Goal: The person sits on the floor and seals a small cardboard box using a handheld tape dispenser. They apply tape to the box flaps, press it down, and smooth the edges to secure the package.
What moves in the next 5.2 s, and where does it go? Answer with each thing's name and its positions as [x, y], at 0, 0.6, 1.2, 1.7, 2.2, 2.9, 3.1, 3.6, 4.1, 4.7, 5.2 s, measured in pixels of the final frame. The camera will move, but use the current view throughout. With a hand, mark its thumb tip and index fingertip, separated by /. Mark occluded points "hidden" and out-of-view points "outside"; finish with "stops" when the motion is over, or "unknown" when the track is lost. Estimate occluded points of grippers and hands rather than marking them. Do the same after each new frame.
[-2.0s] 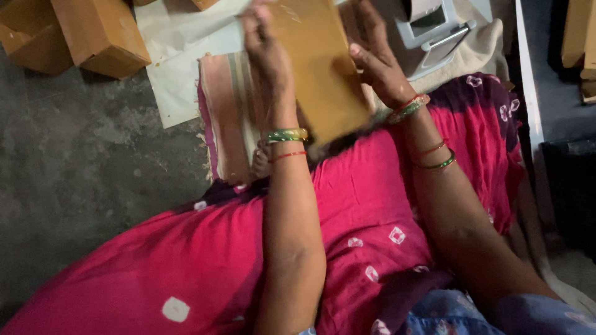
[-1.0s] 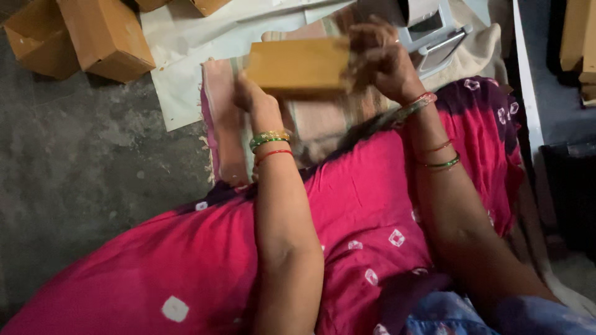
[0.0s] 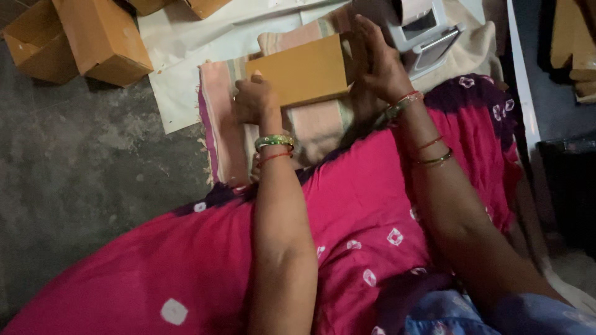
small brown cardboard box: [300, 73] [296, 79] [295, 89] [296, 94] [300, 101] [298, 95] [304, 72] [322, 54] [308, 61] stops
left hand: [255, 71]/[249, 85] [340, 103]/[316, 35] [339, 98]/[308, 36] [340, 95]/[313, 35] [344, 100]/[322, 54] [333, 85]/[310, 48] [339, 71]/[309, 30] [339, 33]/outside [291, 30]/[292, 11] [276, 19]/outside [311, 28]/[292, 4]
right hand: [360, 68]/[362, 19] [360, 60]/[371, 16] [355, 67]/[356, 63] [355, 82]/[346, 65] [353, 88]/[345, 66] [348, 60]/[365, 30] [350, 50]/[347, 30] [355, 30]/[350, 1] [330, 46]/[316, 19] [336, 7]/[322, 6] [323, 30]/[322, 10]

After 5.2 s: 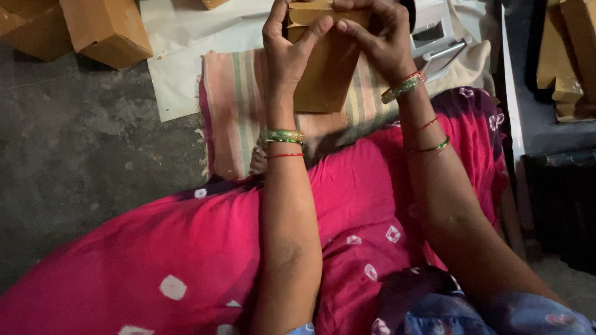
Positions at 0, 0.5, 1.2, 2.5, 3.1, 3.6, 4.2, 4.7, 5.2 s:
small brown cardboard box: [324, 56] [326, 56] [328, 55] [331, 59] [331, 60] [328, 59] [329, 56] [347, 49] [341, 63]
left hand: [330, 22]/outside [323, 14]/[311, 2] [327, 14]/[313, 4] [321, 16]/[321, 7] [322, 16]/[324, 5] [340, 28]/[326, 12] [339, 20]/[319, 1] [354, 50]/[310, 1] [322, 13]/[319, 30]
right hand: [340, 25]/[341, 5] [442, 12]/[462, 19] [466, 44]/[471, 49] [370, 33]/[368, 30] [344, 24]/[364, 16] unknown

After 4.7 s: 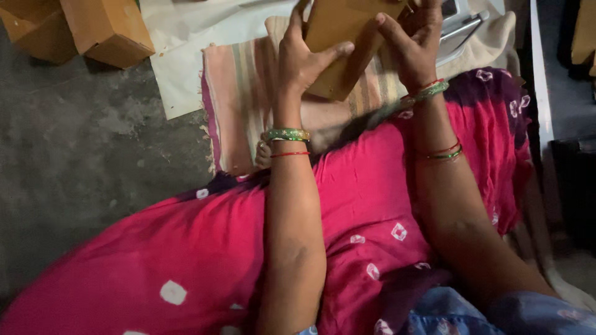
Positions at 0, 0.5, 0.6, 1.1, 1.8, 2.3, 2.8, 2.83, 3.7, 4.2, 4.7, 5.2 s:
small brown cardboard box: [346, 42] [341, 58] [341, 58] [311, 56] [319, 63] [315, 65] [319, 67] [319, 67] [320, 70] [319, 72] [319, 72] [325, 68]
left hand: [353, 43]/outside [317, 7]/[318, 24] [306, 6]/[309, 30] [264, 35]/[267, 65] [278, 53]/[275, 51] [296, 48]/[259, 54] [285, 47]/[275, 51] [285, 48]/[270, 49] [288, 51]/[277, 53] [287, 48]/[274, 54] [281, 51]/[274, 39] [320, 42]/[294, 23]
right hand: [376, 21]/outside [389, 10]/[389, 1] [395, 10]/[387, 7] [363, 38]/[368, 30] [355, 25]/[361, 7] [335, 41]/[355, 1] [337, 55]/[354, 14] [336, 55]/[353, 14] [335, 50]/[346, 21] [337, 44]/[356, 7] [328, 52]/[339, 20] [325, 39]/[334, 21]

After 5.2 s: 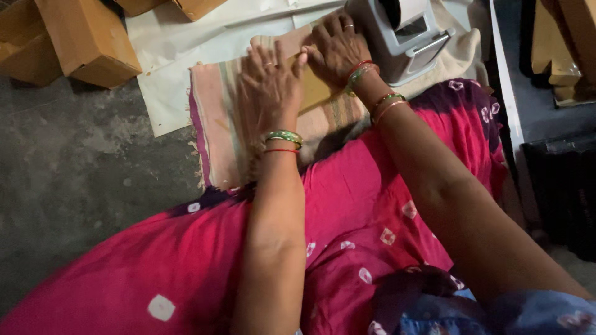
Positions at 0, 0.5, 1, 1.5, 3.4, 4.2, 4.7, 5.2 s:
small brown cardboard box: [307, 79] [312, 77] [315, 74] [425, 31] hidden outside stops
small brown cardboard box: hidden hidden hidden hidden hidden hidden [255, 24] [282, 74]
left hand: [301, 55]/[275, 39] [269, 61]/[244, 77] [251, 35]/[243, 31] [273, 30]/[270, 18] [305, 56]/[295, 52] [299, 62]/[291, 63] [250, 26]/[256, 32] [273, 37]/[240, 40]
right hand: [305, 52]/[313, 36] [331, 48]/[339, 35] [348, 49]/[354, 30] [528, 22]/[514, 6] unknown

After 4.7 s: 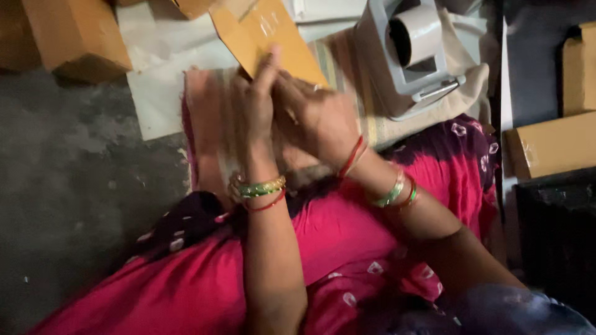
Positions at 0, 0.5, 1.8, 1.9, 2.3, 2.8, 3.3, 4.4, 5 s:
small brown cardboard box: [275, 51] [298, 99] [316, 107] [316, 105] [317, 104] [315, 108] [315, 108] [312, 118] [318, 111]
left hand: [268, 51]/[273, 47] [294, 60]/[252, 45] [346, 90]/[280, 25] [340, 89]/[271, 27] [337, 92]/[277, 28] [338, 84]/[278, 32] [284, 56]/[286, 45] [290, 53]/[290, 53] [302, 52]/[297, 39]
right hand: [283, 100]/[279, 68] [305, 73]/[314, 33] [356, 56]/[365, 23] [352, 59]/[367, 24] [345, 59]/[386, 23] [352, 48]/[352, 55] [329, 60]/[338, 45] [324, 69]/[318, 57] [338, 60]/[334, 50]

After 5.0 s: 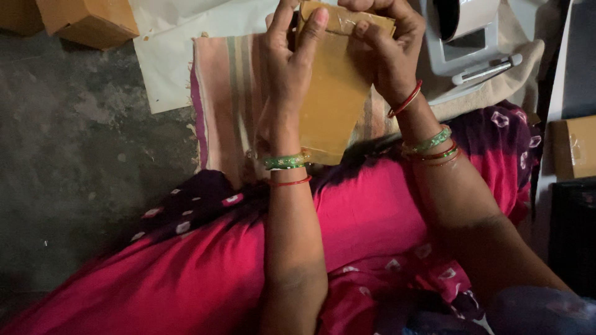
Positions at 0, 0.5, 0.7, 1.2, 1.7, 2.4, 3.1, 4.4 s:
small brown cardboard box: [335, 84] [336, 87] [335, 87] [335, 86] [333, 88] [349, 94] [347, 89] [356, 85]
left hand: [321, 12]/outside [323, 15]/[320, 6] [326, 13]/[317, 2] [335, 16]/[318, 1] [341, 24]/[321, 5] [356, 30]/[335, 11] [349, 25]/[327, 10] [347, 21]/outside
right hand: [362, 23]/[358, 11] [348, 18]/[346, 8] [344, 22]/[343, 8] [342, 29]/[345, 6] [370, 24]/[375, 2] [504, 37]/[500, 33] [517, 55]/[506, 62] [519, 86]/[523, 82]

